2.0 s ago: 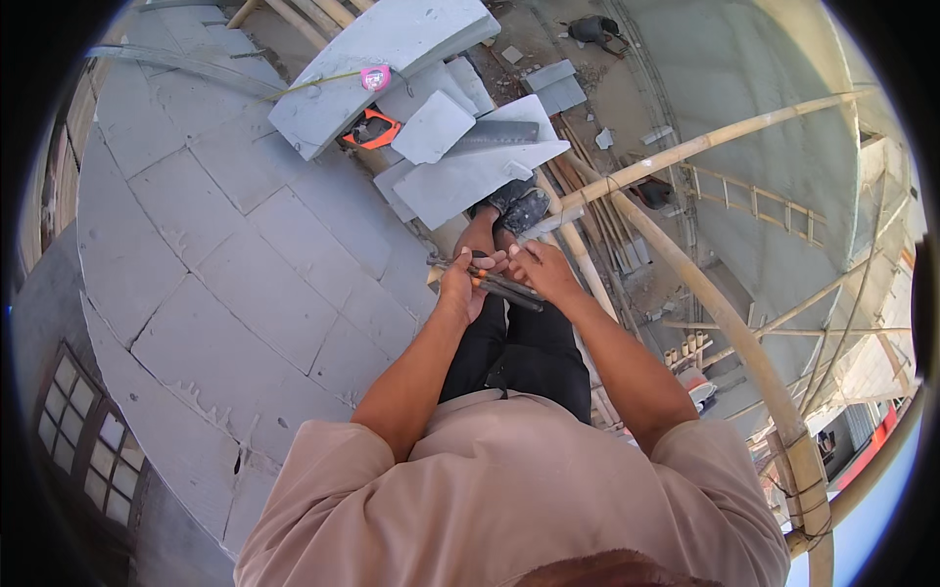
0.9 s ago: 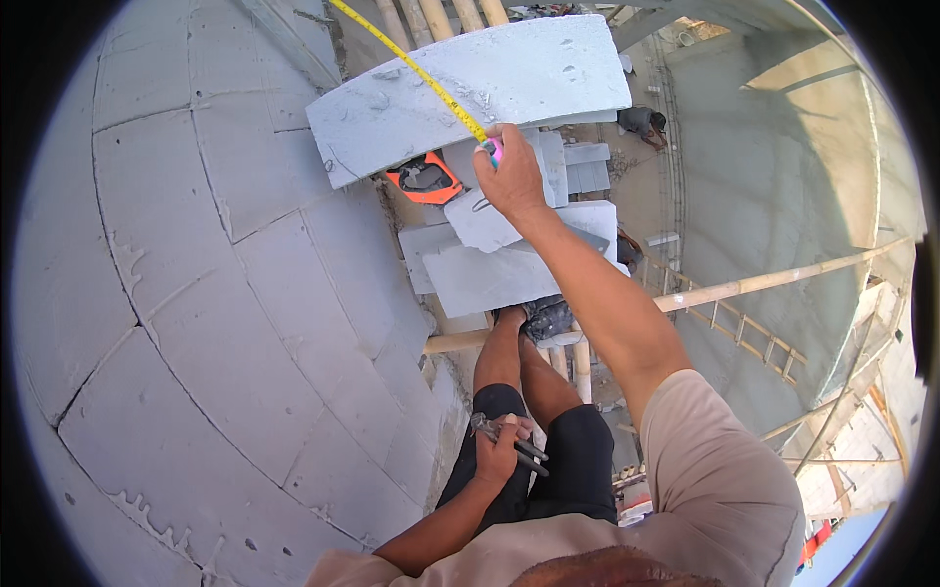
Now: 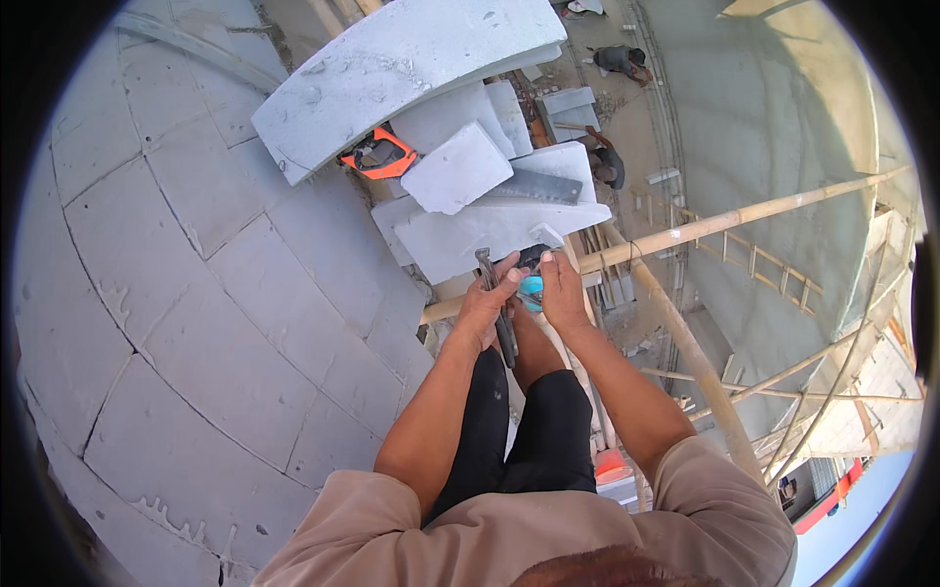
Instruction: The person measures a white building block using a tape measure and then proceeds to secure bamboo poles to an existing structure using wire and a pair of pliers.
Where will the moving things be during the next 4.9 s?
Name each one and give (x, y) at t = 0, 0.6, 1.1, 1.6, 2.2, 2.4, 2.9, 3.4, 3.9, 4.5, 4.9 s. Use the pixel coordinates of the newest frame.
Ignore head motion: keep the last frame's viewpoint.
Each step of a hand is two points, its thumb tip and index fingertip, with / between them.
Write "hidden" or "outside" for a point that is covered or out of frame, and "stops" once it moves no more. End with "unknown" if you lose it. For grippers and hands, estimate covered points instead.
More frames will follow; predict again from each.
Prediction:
dark metal pliers: (496, 301) (440, 293) (460, 321) (519, 379) (529, 377) (529, 371) (521, 373) (486, 335) (504, 337) (501, 349) (516, 357)
pink and blue tape measure: (533, 273) (452, 264) (459, 290) (534, 355) (547, 352) (551, 348) (540, 349) (506, 312) (527, 322) (518, 325) (540, 338)
small white rectangular block: (457, 169) (453, 173) (451, 174) (451, 178) (443, 185) (425, 123) hidden hidden hidden (361, 45) (361, 45)
tiny white block scrap: (546, 236) hidden hidden hidden hidden hidden hidden (532, 238) (609, 146) hidden hidden
hand saw with orange handle: (496, 182) (496, 182) (496, 182) (496, 182) (496, 182) (496, 182) (496, 182) (496, 182) (496, 182) (463, 192) (395, 55)
left hand: (518, 273)/(519, 264) (438, 255)/(443, 263) (437, 285)/(451, 293) (515, 346)/(526, 355) (533, 341)/(535, 352) (537, 335)/(540, 346) (526, 338)/(531, 348) (496, 307)/(505, 309) (518, 315)/(528, 318) (506, 321)/(512, 326) (531, 331)/(534, 333)
right hand: (546, 255)/(546, 269) (476, 173)/(503, 145) (478, 170)/(510, 163) (477, 176)/(505, 166) (469, 190)/(505, 177) (485, 118)/(515, 117) (537, 214)/(556, 197) (524, 251)/(531, 233) (623, 171)/(640, 152) (532, 187)/(545, 185) (491, 16)/(506, 10)

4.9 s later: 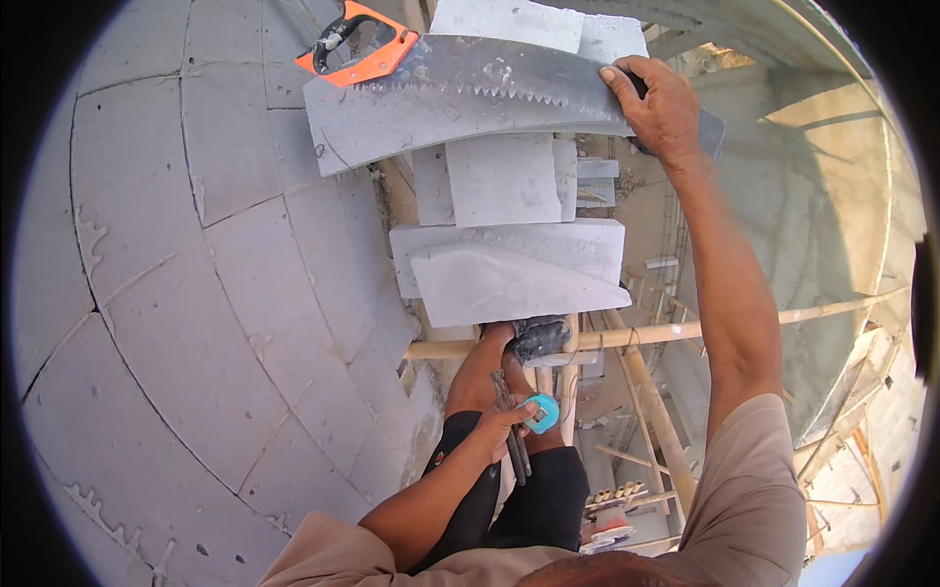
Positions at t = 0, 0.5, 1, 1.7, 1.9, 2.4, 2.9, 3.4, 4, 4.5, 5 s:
dark metal pliers: (511, 426) (457, 372) (414, 308) (388, 259) (383, 311) (391, 298) (384, 302) (378, 364) (351, 269) (354, 391) (605, 512)
pink and blue tape measure: (540, 412) (480, 352) (430, 286) (397, 230) (388, 281) (407, 280) (405, 285) (394, 343) (360, 237) (372, 357) (631, 541)
hand saw with orange handle: (499, 72) hidden hidden (361, 65) stops
wedge-shaped white block: (499, 286) (499, 286) (504, 285) (492, 207) (495, 203) (495, 203) (495, 203) (495, 203) hidden hidden hidden
long white rectangular block: (508, 242) (508, 242) (508, 242) (508, 242) (508, 242) (534, 260) (549, 273) (564, 310) (533, 193) (539, 228) (539, 228)
left hand: (533, 403)/(534, 404) (468, 344)/(472, 349) (424, 276)/(422, 286) (385, 230)/(387, 239) (374, 278)/(379, 285) (403, 269)/(398, 273) (402, 274)/(397, 284) (384, 330)/(386, 338) (349, 228)/(349, 238) (357, 352)/(359, 348) (646, 556)/(646, 496)
right hand: (607, 70)/(620, 69) (618, 199)/(636, 187) (615, 280)/(614, 289) (644, 184)/(634, 193) (638, 227)/(633, 240) (616, 239)/(614, 252) (622, 242)/(634, 268) (685, 288)/(673, 303) (652, 193)/(670, 187) (623, 435)/(631, 427) (723, 481)/(713, 439)

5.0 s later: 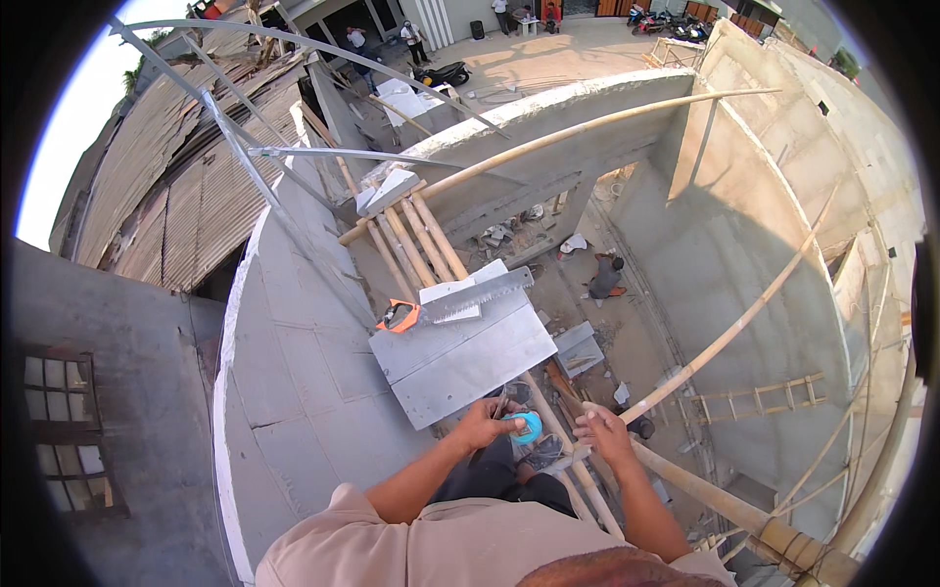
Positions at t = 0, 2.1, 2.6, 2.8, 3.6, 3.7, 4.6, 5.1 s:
dark metal pliers: (496, 408) hidden hidden (818, 552) (721, 516) (720, 513) (696, 480) (699, 529)
right hand: (590, 413)/(585, 406) (496, 570)/(509, 562) (490, 556)/(488, 555) (479, 557)/(474, 559) unknown

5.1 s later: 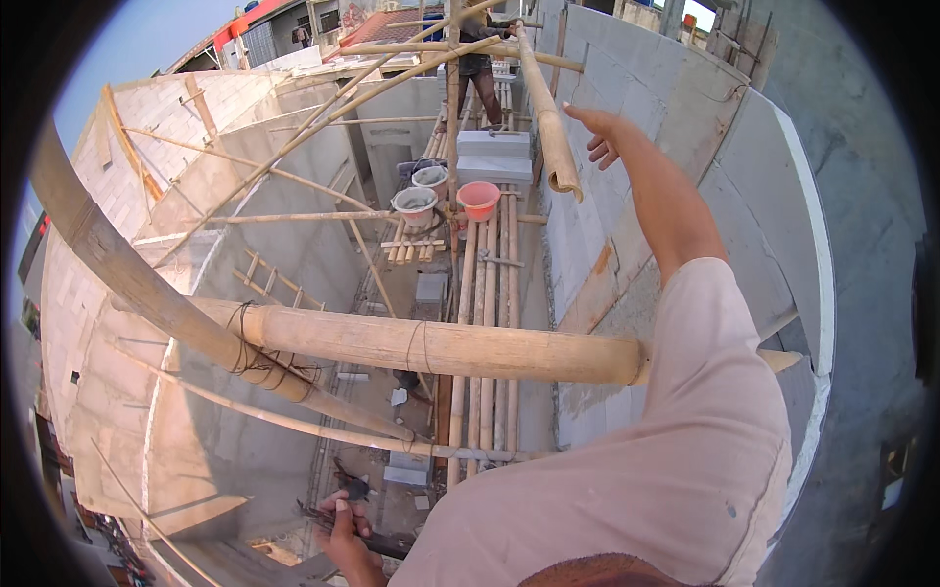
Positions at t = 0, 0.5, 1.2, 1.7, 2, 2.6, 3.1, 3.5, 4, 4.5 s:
dark metal pliers: (350, 528) (348, 511) (346, 522) (348, 507) (353, 506) (363, 501) (362, 489) (372, 490) (369, 513) (370, 495)
long bamboo pole: (539, 95) (523, 92) (534, 94) (570, 96) (560, 90) (560, 85) (564, 87) (560, 81) (556, 70) (566, 77)
left hand: (341, 500)/(342, 496) (342, 482)/(344, 479) (341, 493)/(341, 489) (340, 476)/(342, 473) (348, 471)/(349, 468) (359, 468)/(360, 465) (360, 459)/(360, 457) (370, 459)/(370, 457) (355, 481)/(357, 478) (371, 463)/(372, 461)
right hand: (562, 106)/(590, 126) (515, 146)/(525, 152) (530, 161)/(541, 162) (597, 179)/(609, 181) (592, 180)/(608, 169) (567, 152)/(583, 149) (573, 147)/(577, 154) (564, 152)/(578, 146) (579, 147)/(586, 141) (574, 150)/(583, 151)

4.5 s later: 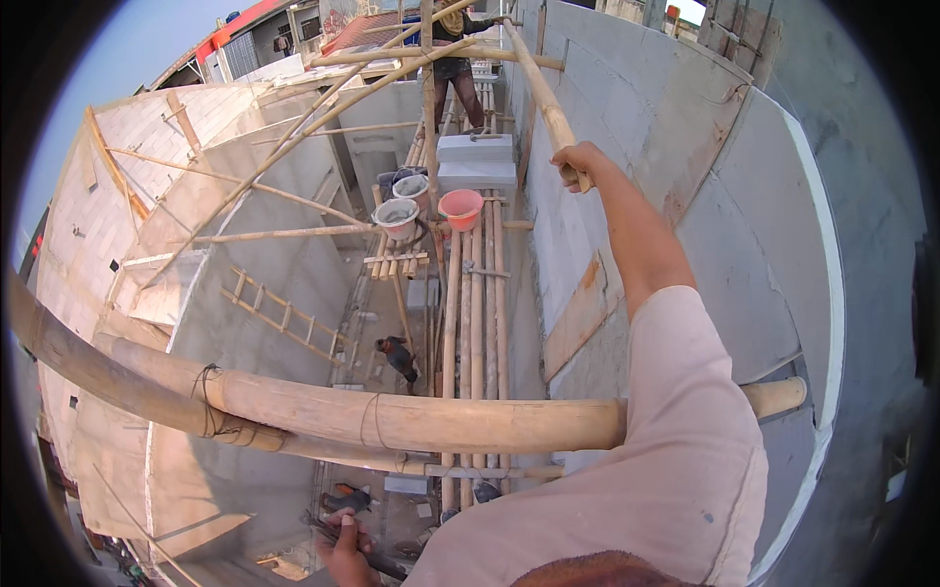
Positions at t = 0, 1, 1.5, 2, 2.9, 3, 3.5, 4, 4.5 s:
dark metal pliers: (350, 546) (345, 569) (331, 585) outside (363, 535) (364, 557) (385, 564) outside outside
left hand: (347, 516)/(349, 513) (338, 538)/(341, 535) outside/(379, 565) unknown
right hand: (553, 164)/(563, 164) (559, 174)/(572, 157) (593, 166)/(592, 129) (672, 157)/(683, 88) (484, 546)/(466, 494) (476, 539)/(464, 501) (532, 514)/(533, 500) (503, 490)/(502, 472) (442, 435)/(445, 411)

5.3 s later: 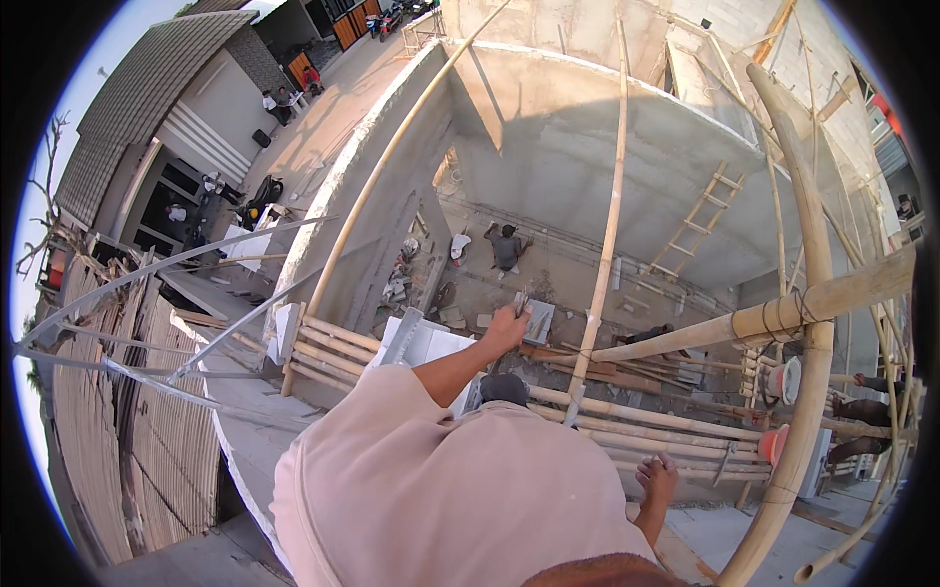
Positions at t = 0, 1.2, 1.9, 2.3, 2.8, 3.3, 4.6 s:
dark metal pliers: (517, 308) (638, 503) (527, 529) (550, 526) (557, 529) (555, 533) (532, 534)
left hand: (529, 308)/(523, 321) (681, 377)/(679, 379) (788, 439)/(785, 442) (761, 435)/(759, 439) (713, 405)/(711, 410) (727, 415)/(723, 418) (789, 578)/(796, 582)
right hand: (656, 458)/(660, 451) (617, 505)/(623, 508) (507, 520)/(503, 521) (529, 517)/(525, 523) (532, 524)/(531, 525) (532, 530)/(528, 531) (508, 528)/(507, 527)

